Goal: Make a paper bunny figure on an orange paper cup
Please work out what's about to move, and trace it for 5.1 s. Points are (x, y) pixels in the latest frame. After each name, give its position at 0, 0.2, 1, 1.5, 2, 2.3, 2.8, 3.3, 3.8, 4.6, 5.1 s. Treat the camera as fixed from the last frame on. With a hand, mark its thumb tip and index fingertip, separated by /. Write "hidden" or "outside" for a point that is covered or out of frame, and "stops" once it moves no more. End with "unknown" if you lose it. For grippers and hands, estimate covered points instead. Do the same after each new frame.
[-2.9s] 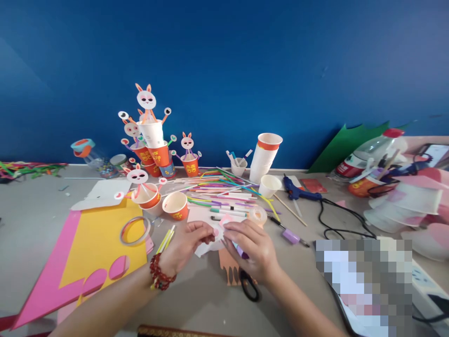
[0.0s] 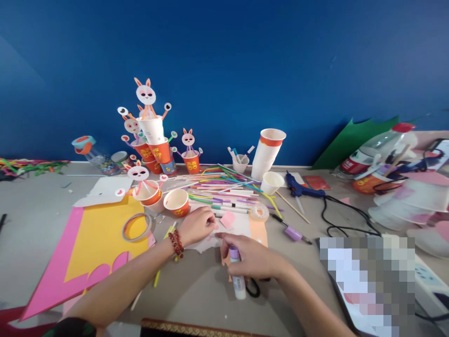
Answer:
purple and white glue stick: (237, 273) (238, 274) (238, 273) (238, 272) (238, 272) (239, 272) (239, 272) (239, 272) (251, 228) (270, 212) (337, 209)
left hand: (214, 223)/(214, 227) (214, 223)/(214, 227) (214, 224)/(213, 227) (208, 220)/(212, 221) (209, 233)/(219, 228) (209, 235)/(219, 228) (210, 238)/(219, 229) (209, 238)/(220, 229) (204, 229)/(211, 222) (176, 260)/(176, 262) (210, 230)/(213, 232)
right hand: (233, 271)/(225, 261) (233, 272)/(225, 262) (234, 271)/(224, 261) (235, 271)/(225, 261) (235, 271)/(225, 261) (235, 271)/(224, 261) (235, 271)/(225, 261) (235, 269)/(224, 258) (247, 223)/(250, 222) (278, 203)/(281, 210) (353, 202)/(356, 212)

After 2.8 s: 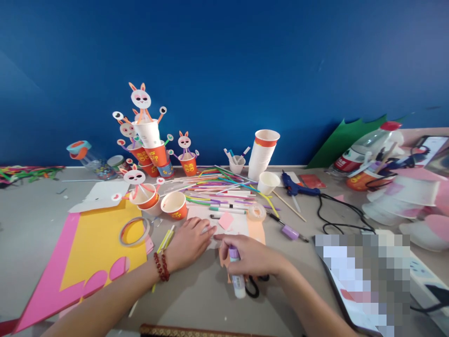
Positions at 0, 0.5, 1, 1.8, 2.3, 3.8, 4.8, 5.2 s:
purple and white glue stick: (237, 272) (237, 273) (248, 228) (266, 211) (329, 206) (271, 210) (272, 231) (277, 221)
purple glue stick cap: (290, 232) (290, 232) (290, 232) (290, 232) (290, 232) (245, 210) (283, 225) (283, 216)
left hand: (209, 240)/(217, 230) (207, 240)/(218, 230) (202, 231)/(208, 224) (174, 264)/(174, 266) (208, 232)/(211, 233) (247, 216)/(250, 205) (208, 224)/(217, 210) (204, 248)/(212, 237)
right hand: (233, 272)/(223, 262) (233, 270)/(222, 260) (243, 223)/(246, 223) (273, 203)/(277, 209) (343, 199)/(347, 209) (272, 201)/(276, 208) (266, 239)/(267, 232) (272, 228)/(277, 224)

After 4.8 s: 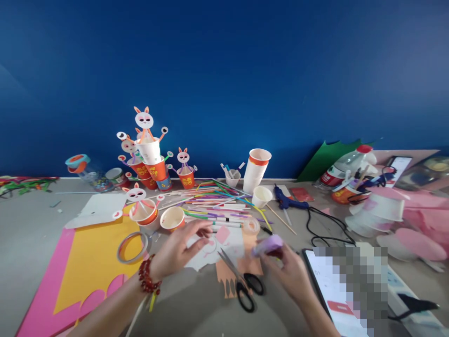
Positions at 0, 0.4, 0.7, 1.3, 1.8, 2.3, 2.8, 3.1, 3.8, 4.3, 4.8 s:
purple and white glue stick: (265, 247) (270, 236) (269, 237) (271, 242) (270, 227) (270, 224) stops
purple glue stick cap: (275, 242) (275, 231) (275, 232) (279, 237) (275, 222) (274, 219) stops
white marker with black tip: (233, 219) (233, 219) (233, 219) (233, 219) (233, 219) (233, 219) (233, 219) (232, 219) (246, 242) (271, 245) (256, 249)
left hand: (207, 243)/(215, 228) (201, 264)/(209, 252) (201, 265)/(209, 254) (202, 268)/(211, 255) (204, 272)/(212, 257) (201, 265)/(207, 252) (222, 220)/(223, 220) (224, 217)/(225, 220) (221, 242)/(225, 237) (232, 241)/(230, 241) (237, 251)/(233, 247)
right hand: (260, 255)/(261, 247) (265, 242)/(270, 238) (268, 253)/(272, 247) (264, 250)/(275, 249) (266, 229)/(270, 233) (263, 228)/(270, 227) (268, 243)/(270, 237) (251, 259)/(249, 260) (240, 260)/(237, 254) (258, 241)/(256, 243) (244, 245)/(244, 248)

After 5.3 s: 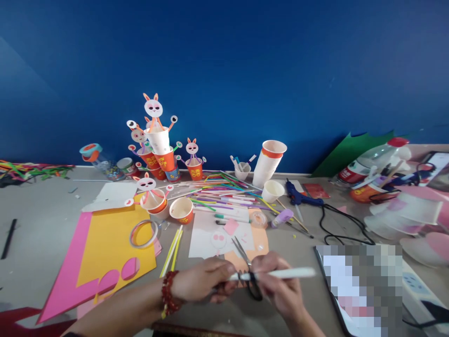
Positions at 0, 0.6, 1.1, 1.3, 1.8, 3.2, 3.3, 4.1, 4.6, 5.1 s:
white marker with black tip: (279, 274) (268, 274) (285, 266) (282, 267) (238, 239) (236, 243) stops
black-handled scissors: (250, 265) (250, 268) (264, 257) (264, 255) stops
left hand: (231, 261)/(221, 282) (189, 249)/(192, 247) (210, 255)/(218, 252) (212, 258)/(220, 253) (214, 261)/(223, 254) stops
right hand: (278, 264)/(277, 272) (256, 276)/(255, 262) (279, 266)/(270, 255) (273, 260)/(264, 246) (226, 239)/(230, 242) (228, 243)/(226, 246) stops

